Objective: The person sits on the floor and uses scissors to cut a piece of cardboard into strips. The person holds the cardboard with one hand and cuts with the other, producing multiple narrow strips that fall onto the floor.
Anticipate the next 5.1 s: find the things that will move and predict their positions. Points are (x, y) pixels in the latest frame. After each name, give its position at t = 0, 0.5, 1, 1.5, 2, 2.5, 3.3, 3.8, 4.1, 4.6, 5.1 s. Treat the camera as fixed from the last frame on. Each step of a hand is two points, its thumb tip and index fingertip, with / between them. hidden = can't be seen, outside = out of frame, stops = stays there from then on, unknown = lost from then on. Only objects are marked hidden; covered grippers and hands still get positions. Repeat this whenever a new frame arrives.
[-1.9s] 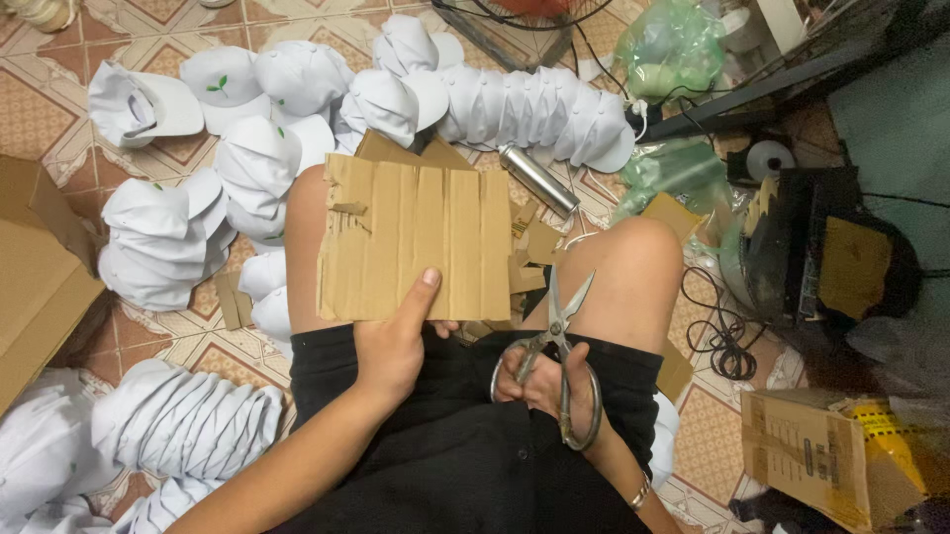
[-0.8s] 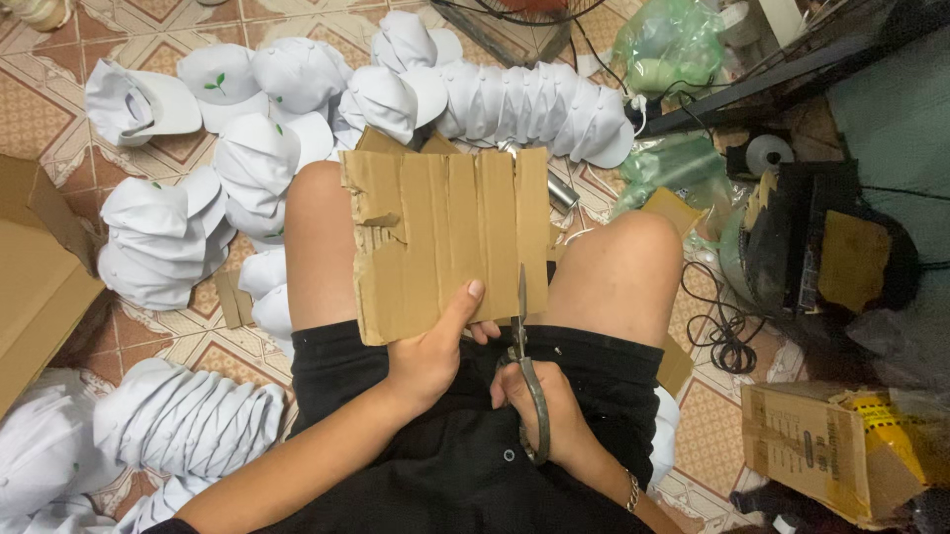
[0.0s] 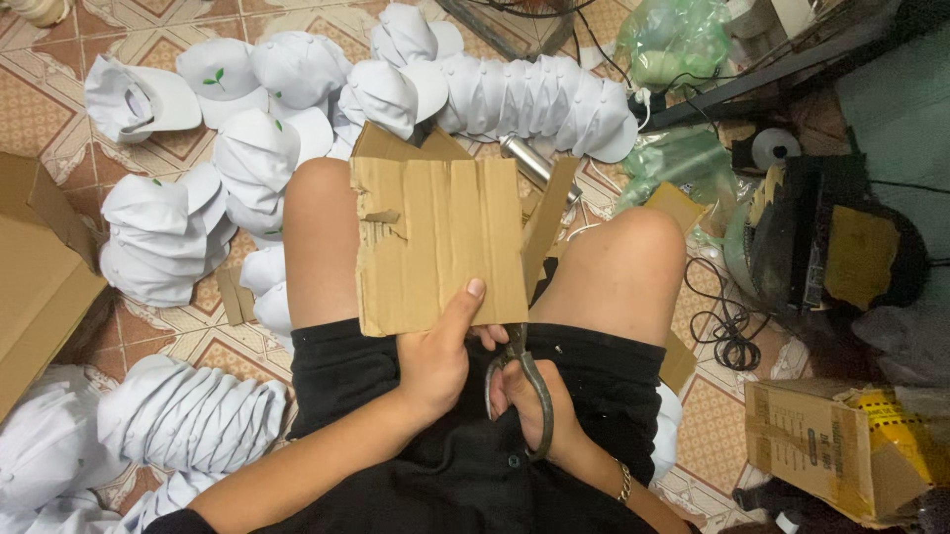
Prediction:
metal scissors: (520, 341) (544, 327) (510, 351) (508, 344) (507, 341) (516, 342) (517, 347) (524, 357) (533, 353) (528, 350) (535, 342)
square cardboard piece with torn edge: (441, 245) (426, 245) (418, 229) (447, 247) (449, 239) (464, 250) (455, 247) (449, 260) (471, 275) (467, 274) (423, 245)
left hand: (474, 286)/(489, 289) (460, 283)/(479, 287) (445, 262)/(461, 271) (481, 277)/(482, 288) (479, 274)/(483, 284) (496, 290)/(495, 306) (501, 294)/(502, 323) (466, 299)/(462, 310) (478, 314)/(474, 325) (473, 315)/(468, 329) (427, 279)/(430, 282)
right hand: (515, 363)/(500, 408) (579, 321)/(538, 377) (508, 380)/(491, 399) (499, 369)/(491, 388) (493, 372)/(494, 401) (502, 371)/(500, 401) (503, 375)/(486, 396) (509, 376)/(512, 403) (519, 373)/(510, 400) (516, 373)/(509, 401) (560, 366)/(523, 399)

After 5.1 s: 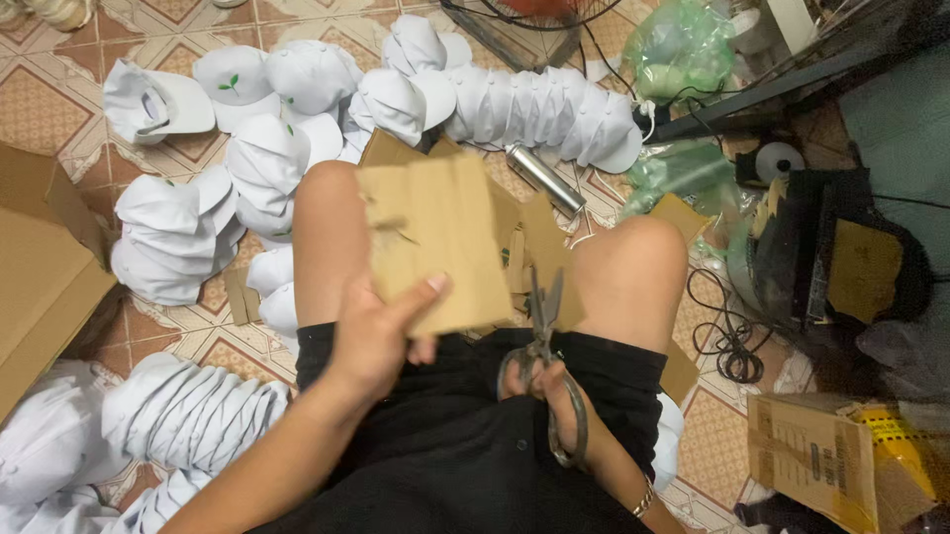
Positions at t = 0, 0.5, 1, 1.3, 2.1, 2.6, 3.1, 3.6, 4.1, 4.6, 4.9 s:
metal scissors: (542, 344) (513, 363) (517, 348) (520, 352) (514, 353) (529, 361) (514, 364) (513, 354) (513, 353) (522, 355) (529, 358)
square cardboard piece with torn edge: (435, 245) (463, 246) (460, 249) (470, 254) (459, 259) (480, 278) (446, 234) (483, 247) (486, 249) (497, 262) (502, 269)
left hand: (437, 278)/(440, 281) (478, 282)/(477, 290) (481, 290)/(478, 295) (486, 298)/(481, 300) (483, 296)/(482, 299) (502, 320)/(503, 325) (431, 249)/(465, 266) (473, 259)/(491, 292) (481, 263)/(494, 297) (498, 276)/(504, 311) (517, 287)/(518, 318)
right hand: (566, 368)/(528, 401) (504, 399)/(500, 403) (506, 381)/(511, 411) (507, 388)/(516, 411) (497, 386)/(509, 417) (508, 380)/(511, 410) (511, 386)/(498, 405) (508, 383)/(496, 402) (499, 386)/(499, 411) (508, 381)/(510, 409) (512, 387)/(509, 406)

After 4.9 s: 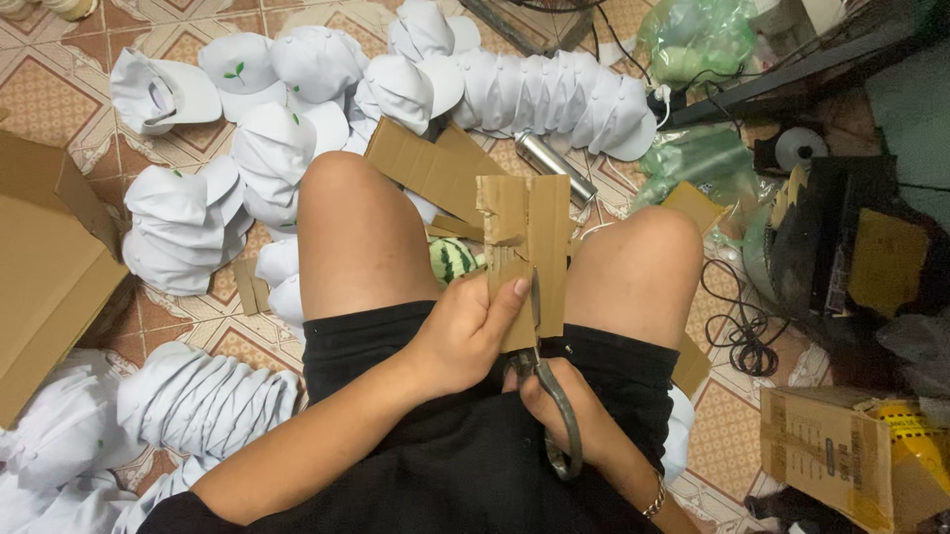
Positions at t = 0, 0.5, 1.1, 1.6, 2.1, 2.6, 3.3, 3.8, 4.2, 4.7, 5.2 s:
metal scissors: (536, 349) (538, 333) (531, 306) (649, 264) (805, 259) (806, 271) (799, 278) (796, 328) (751, 333) (626, 356) (602, 334)
square cardboard piece with torn edge: (511, 260) (516, 253) (502, 242) (496, 215) hidden hidden hidden hidden hidden hidden hidden
long cardboard piece: (690, 365) (690, 365) (690, 365) (690, 365) (690, 365) (686, 209) (670, 140) (677, 324) hidden hidden (305, 452)
left hand: (525, 280)/(526, 311) (529, 269)/(531, 299) (502, 227)/(530, 238) (493, 212)/(485, 206) (620, 241)/(601, 222) (623, 226)/(626, 215) (448, 149)/(453, 130) (262, 224)/(234, 185) (545, 358)/(549, 319) (508, 259)/(538, 266) (546, 283)/(566, 309)
right hand: (519, 378)/(515, 396) (529, 346)/(514, 389) (553, 298)/(523, 364) (648, 273)/(607, 308) (792, 254)/(735, 255) (785, 265)/(744, 266) (769, 241)/(742, 228) (717, 302)/(711, 306) (662, 317)/(657, 325) (611, 384)/(574, 392) (595, 368)/(562, 376)

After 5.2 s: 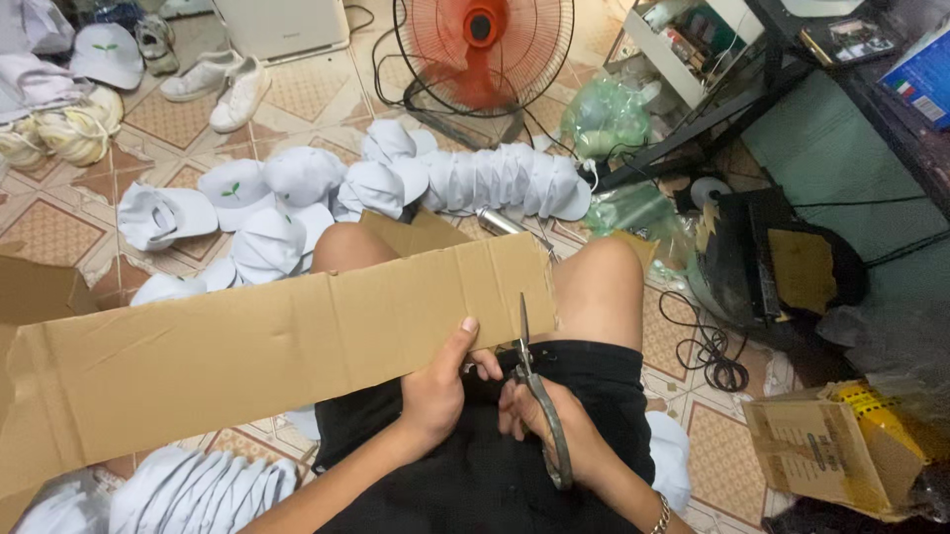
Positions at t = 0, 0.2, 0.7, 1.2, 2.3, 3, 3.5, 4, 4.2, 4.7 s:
metal scissors: (525, 360) (529, 364) (524, 360) (525, 363) (531, 345) (519, 367) (493, 367) (496, 363) (502, 366) (504, 369)
long cardboard piece: (275, 353) (276, 363) (279, 361) (290, 358) (300, 367) (266, 347) (272, 312) (277, 334) stops
left hand: (467, 323)/(488, 342) (473, 331)/(489, 348) (466, 329)/(484, 351) (469, 339)/(485, 357) (477, 369)/(491, 395) (409, 310)/(437, 323) (447, 310)/(471, 331) (456, 314)/(471, 330) (467, 328)/(478, 337) (474, 345)/(480, 383)
right hand: (521, 387)/(503, 404) (517, 391)/(504, 387) (507, 398)/(509, 418) (508, 390)/(508, 416) (529, 370)/(509, 402) (521, 371)/(492, 404) (496, 384)/(471, 411) (485, 389)/(484, 425) (509, 377)/(483, 423) (502, 379)/(478, 420)

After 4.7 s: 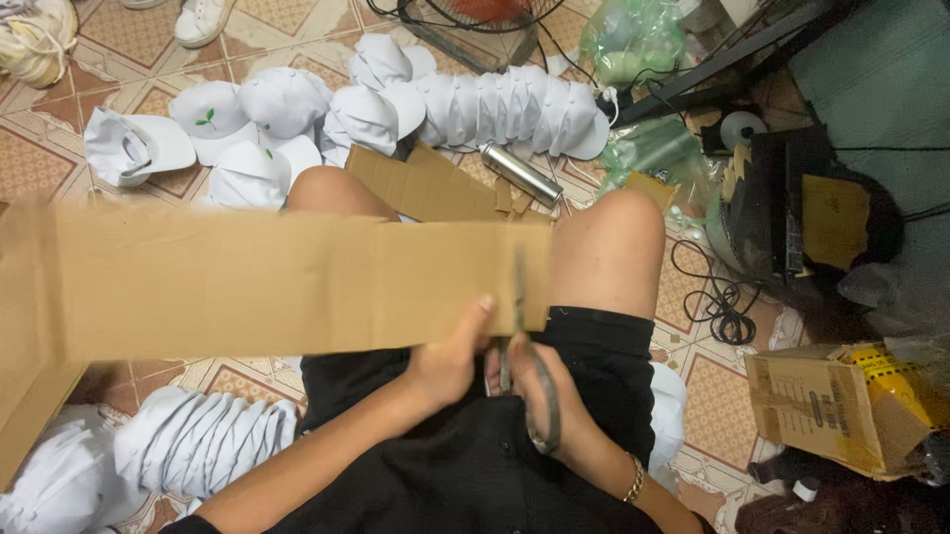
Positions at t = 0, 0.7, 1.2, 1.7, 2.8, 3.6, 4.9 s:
metal scissors: (520, 326) (529, 321) (532, 314) (510, 339) (524, 328) (521, 330) (517, 350)
long cardboard piece: (267, 285) (276, 321) (278, 296) (254, 291) (274, 311) (277, 315) (249, 269)
left hand: (487, 300)/(493, 340) (496, 323)/(508, 357) (432, 313)/(455, 332) (390, 258)/(410, 262) (457, 292)/(469, 310) (462, 311)/(468, 340) (408, 262)/(421, 272)
right hand: (518, 339)/(489, 378) (526, 340)/(491, 380) (514, 328)/(513, 370) (517, 353)/(493, 380) (516, 352)/(505, 388) (531, 344)/(497, 385) (530, 361)/(502, 399)

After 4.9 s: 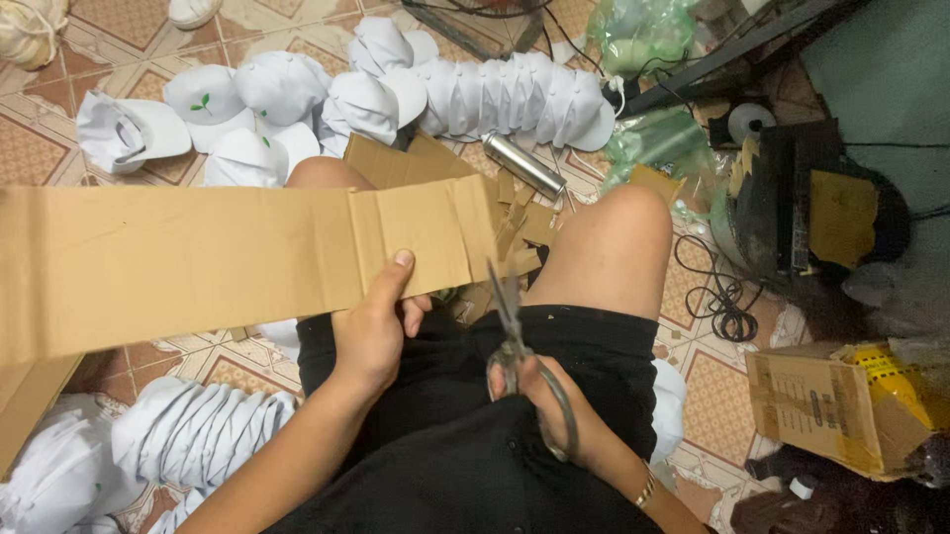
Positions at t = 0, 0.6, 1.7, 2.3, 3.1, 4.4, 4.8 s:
metal scissors: (515, 344) (525, 314) (505, 333) (512, 325) (517, 328) (518, 320) (524, 321)
long cardboard piece: (237, 263) (271, 333) (265, 274) (294, 291) (302, 296) (298, 291) (326, 289)
left hand: (403, 255)/(416, 265) (463, 319)/(473, 348) (440, 249)/(466, 278) (480, 270)/(484, 308) (493, 299)/(485, 338) (486, 307)/(474, 351) (427, 300)/(439, 320)
right hand: (528, 356)/(500, 392) (543, 327)/(501, 360) (504, 359)/(488, 377) (497, 356)/(497, 388) (502, 356)/(499, 393) (505, 349)/(501, 388) (505, 345)/(504, 377)

